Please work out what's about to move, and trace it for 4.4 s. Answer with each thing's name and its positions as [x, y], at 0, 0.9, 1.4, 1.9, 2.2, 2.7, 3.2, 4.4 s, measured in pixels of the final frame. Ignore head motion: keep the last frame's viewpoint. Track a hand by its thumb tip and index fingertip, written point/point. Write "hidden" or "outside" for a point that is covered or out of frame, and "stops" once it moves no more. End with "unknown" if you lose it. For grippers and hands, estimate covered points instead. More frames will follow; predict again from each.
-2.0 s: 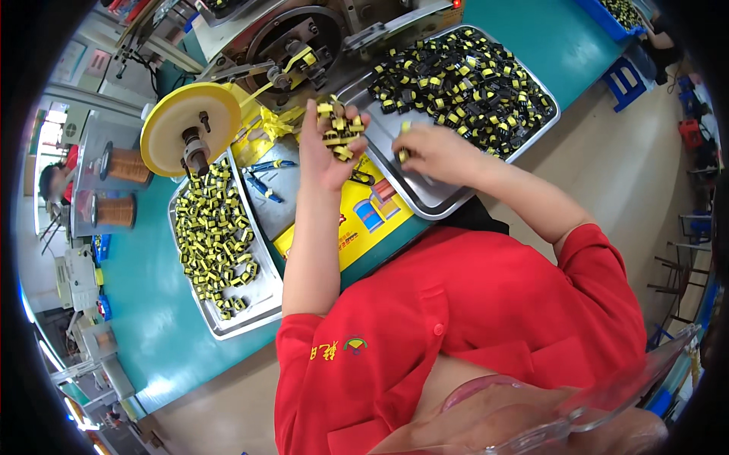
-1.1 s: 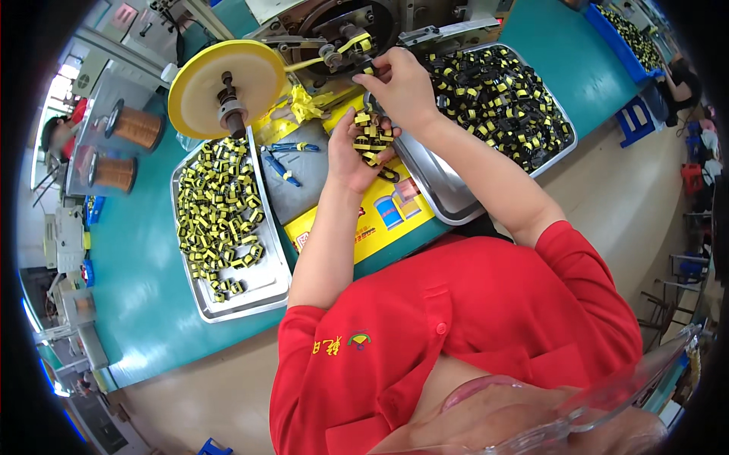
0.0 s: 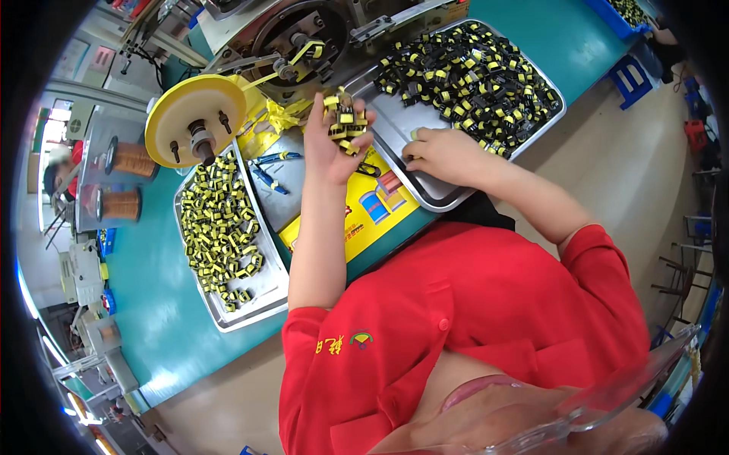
bunch of yellow-taped transformers: [346, 123] [343, 139] [344, 139] [345, 130] [343, 109] [341, 138] [343, 139] [348, 135]
small black and yellow transformer: [408, 159] [342, 90] [328, 74] [328, 74] hidden hidden hidden hidden
small black and yellow transformer: hidden hidden hidden [410, 146] [404, 154] [339, 76] [331, 73] hidden
left hand: [315, 97]/[342, 100] [321, 119]/[339, 110] [321, 117]/[342, 110] [316, 105]/[345, 98] [316, 86]/[338, 89] [317, 117]/[342, 113] [312, 117]/[337, 110] [322, 113]/[348, 108]
right hand: [412, 169]/[414, 157] [346, 104]/[351, 85] [336, 87]/[353, 63] [418, 152]/[406, 143] [412, 164]/[399, 147] [335, 85]/[352, 69] [324, 83]/[342, 64] [408, 143]/[394, 128]

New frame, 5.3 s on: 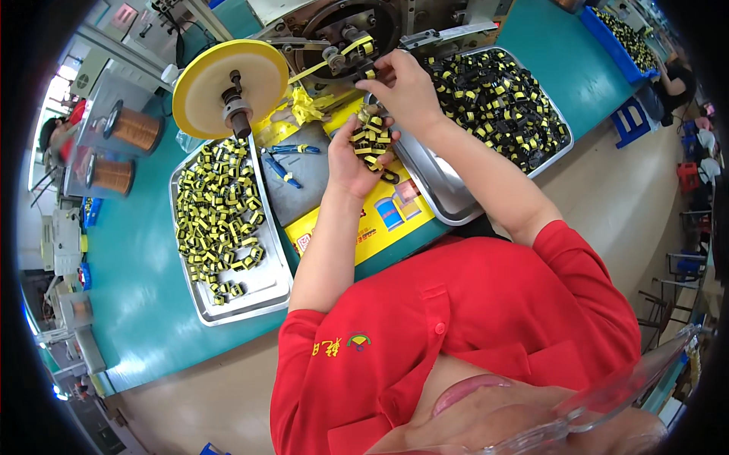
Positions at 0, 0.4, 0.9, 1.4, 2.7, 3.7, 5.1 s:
bunch of yellow-taped transformers: [371, 139] [367, 141] [382, 106] [373, 137] [378, 100] [372, 136] [249, 219]
small black and yellow transformer: hidden hidden [417, 158] [374, 82] hidden hidden hidden
small black and yellow transformer: hidden hidden hidden hidden [414, 152] [372, 75] [371, 71]
left hand: [351, 115]/[375, 109] [347, 115]/[373, 107] [353, 80]/[391, 81] [343, 109]/[378, 102] [352, 77]/[385, 68] [348, 114]/[378, 108] [231, 210]/[240, 202]
right hand: [362, 85]/[381, 71] [421, 105]/[416, 92] [420, 166]/[413, 150] [365, 90]/[384, 75] [415, 164]/[407, 149] [363, 87]/[382, 76] [287, 192]/[273, 176]

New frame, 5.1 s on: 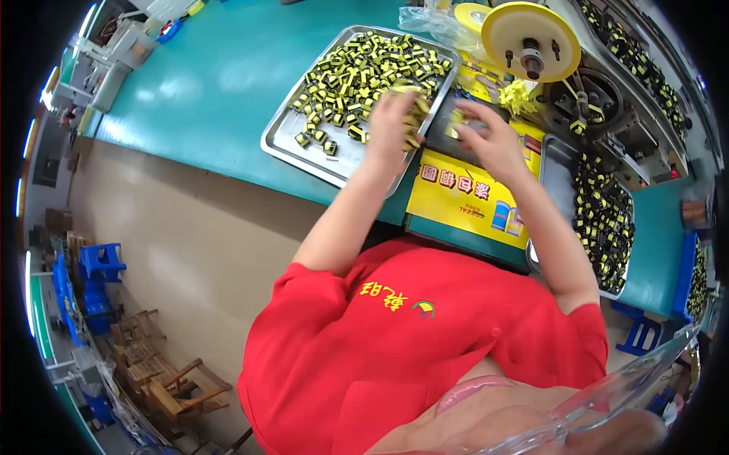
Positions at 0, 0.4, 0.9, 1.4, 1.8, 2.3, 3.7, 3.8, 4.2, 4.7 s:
bunch of yellow-taped transformers: hidden hidden hidden hidden hidden hidden [520, 153] [524, 158] [556, 145] [531, 154]
small black and yellow transformer: hidden hidden hidden hidden hidden [554, 245] [574, 115] [574, 115] [578, 131] hidden
small black and yellow transformer: hidden hidden hidden hidden hidden hidden [566, 254] [566, 254] [540, 248] [557, 204]
left hand: [408, 94]/[416, 97] [373, 101]/[353, 87] [582, 291]/[596, 288] [565, 267]/[573, 262] [558, 202]/[569, 199] [535, 122]/[545, 144] [527, 126]/[536, 143] [530, 129]/[539, 146] [553, 107]/[570, 132] [535, 128]/[537, 154]
right hand: [458, 129]/[456, 110] [494, 182]/[490, 174] [526, 279]/[524, 268] [533, 284]/[527, 279] [532, 283]/[528, 278] [543, 252]/[544, 234] [583, 195]/[596, 197] [575, 243]/[585, 244] [528, 255]/[542, 244] [548, 211]/[556, 198]

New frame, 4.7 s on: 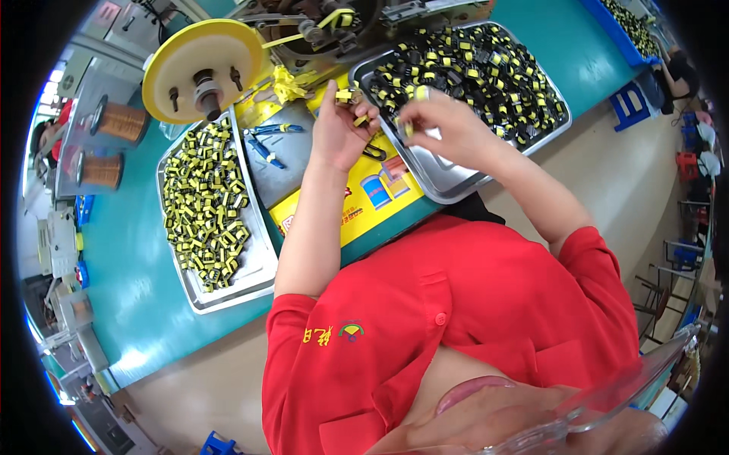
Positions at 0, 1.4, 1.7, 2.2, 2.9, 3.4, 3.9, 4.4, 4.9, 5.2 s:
bunch of yellow-taped transformers: [351, 107] [357, 74] [356, 115] [355, 114] [348, 116] [360, 99] [352, 111] [357, 109] [350, 111] [357, 87]
small black and yellow transformer: hidden [426, 165] [407, 126] [357, 45] [335, 50] [335, 50] hidden hidden hidden hidden
small black and yellow transformer: hidden hidden hidden hidden hidden [436, 177] [381, 83] [354, 45] [346, 47] [342, 48]
left hand: [330, 83]/[354, 101] [330, 51]/[356, 57] [333, 92]/[359, 92] [334, 89]/[357, 90] [336, 101]/[346, 90] [333, 75]/[366, 66] [325, 85]/[353, 93] [326, 81]/[359, 88] [328, 90]/[351, 81] [327, 62]/[362, 58]
right hand: [410, 141]/[405, 121] [429, 174]/[432, 153] [412, 137]/[410, 118] [346, 57]/[368, 43] [431, 170]/[419, 157] [442, 182]/[427, 170] [382, 94]/[391, 74] [345, 56]/[366, 38] [474, 143]/[464, 127] [456, 172]/[454, 145]

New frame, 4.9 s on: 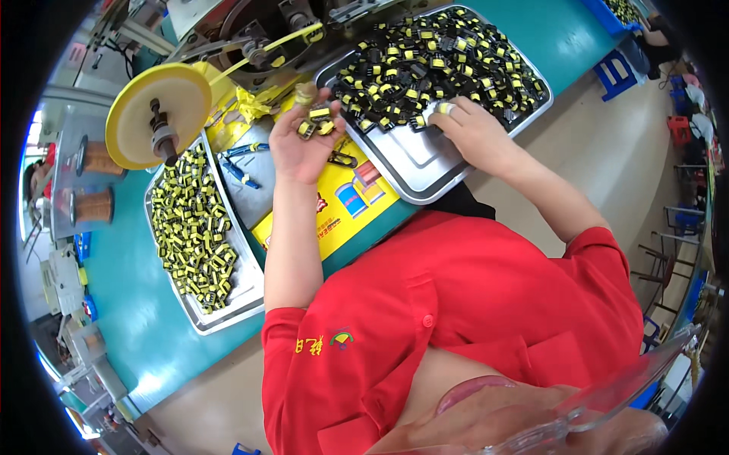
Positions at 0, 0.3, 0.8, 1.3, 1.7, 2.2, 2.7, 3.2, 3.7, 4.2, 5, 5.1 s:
bunch of yellow-taped transformers: [317, 122] [321, 96] [324, 120] [322, 118] [319, 119] [320, 90] [322, 122] [324, 120] [318, 124] [326, 76] [325, 124] [324, 124]
small black and yellow transformer: hidden [432, 151] [345, 93] [309, 57] [301, 60] [301, 60] hidden hidden hidden hidden hidden hidden
small black and yellow transformer: hidden hidden hidden hidden hidden [409, 169] [328, 76] [311, 54] [279, 60] hidden hidden hidden
small black and yellow transformer: hidden hidden hidden hidden hidden hidden hidden hidden hidden [416, 129] [318, 58] [314, 56]
left hand: [292, 104]/[314, 91] [287, 75]/[321, 65] [291, 99]/[320, 99] [290, 98]/[321, 97] [294, 103]/[314, 92] [291, 71]/[316, 59] [296, 103]/[325, 96] [299, 103]/[325, 94] [291, 102]/[317, 95] [292, 63]/[326, 52] [299, 103]/[323, 93] [298, 102]/[322, 92]
right hand: [450, 136]/[436, 121] [433, 169]/[428, 142] [346, 104]/[350, 82] [300, 70]/[321, 51] [395, 95]/[388, 78] [418, 179]/[408, 165] [323, 89]/[339, 67] [305, 68]/[325, 48] [399, 128]/[405, 118] [425, 143]/[410, 125] [310, 71]/[328, 55] [305, 68]/[324, 51]

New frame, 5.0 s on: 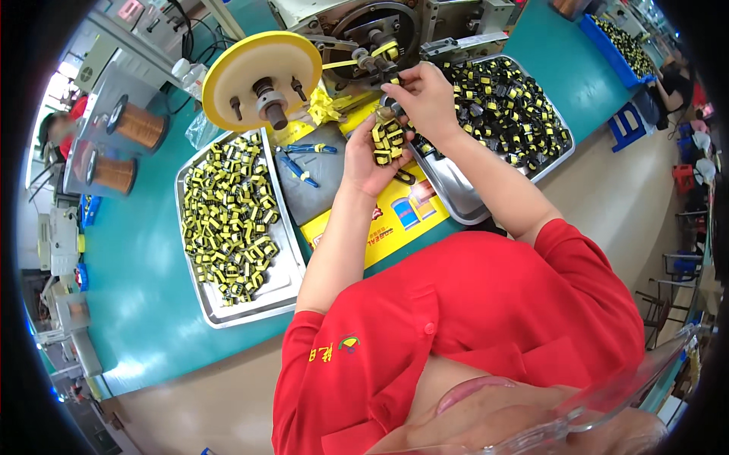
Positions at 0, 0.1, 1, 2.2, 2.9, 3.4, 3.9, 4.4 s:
bunch of yellow-taped transformers: [387, 140] [386, 140] [378, 143] [386, 141] [396, 126] [399, 141] [392, 139] [383, 140]
small black and yellow transformer: [393, 80] [390, 77] [375, 77] hidden hidden hidden hidden hidden
small black and yellow transformer: hidden hidden [473, 161] [386, 74] [379, 77] hidden hidden hidden
small black and yellow transformer: hidden hidden hidden hidden [462, 178] [436, 130] [388, 80] [382, 78]
left hand: [367, 116]/[391, 111] [366, 115]/[390, 110] [360, 120]/[383, 111] [372, 117]/[387, 110] [369, 101]/[396, 93] [373, 118]/[398, 114] [367, 119]/[392, 112] [357, 118]/[384, 113]
right hand: [385, 89]/[402, 79] [382, 85]/[399, 74] [476, 170]/[476, 156] [378, 83]/[398, 71] [466, 183]/[459, 170] [436, 140]/[436, 120] [376, 86]/[397, 76] [399, 102]/[412, 86]

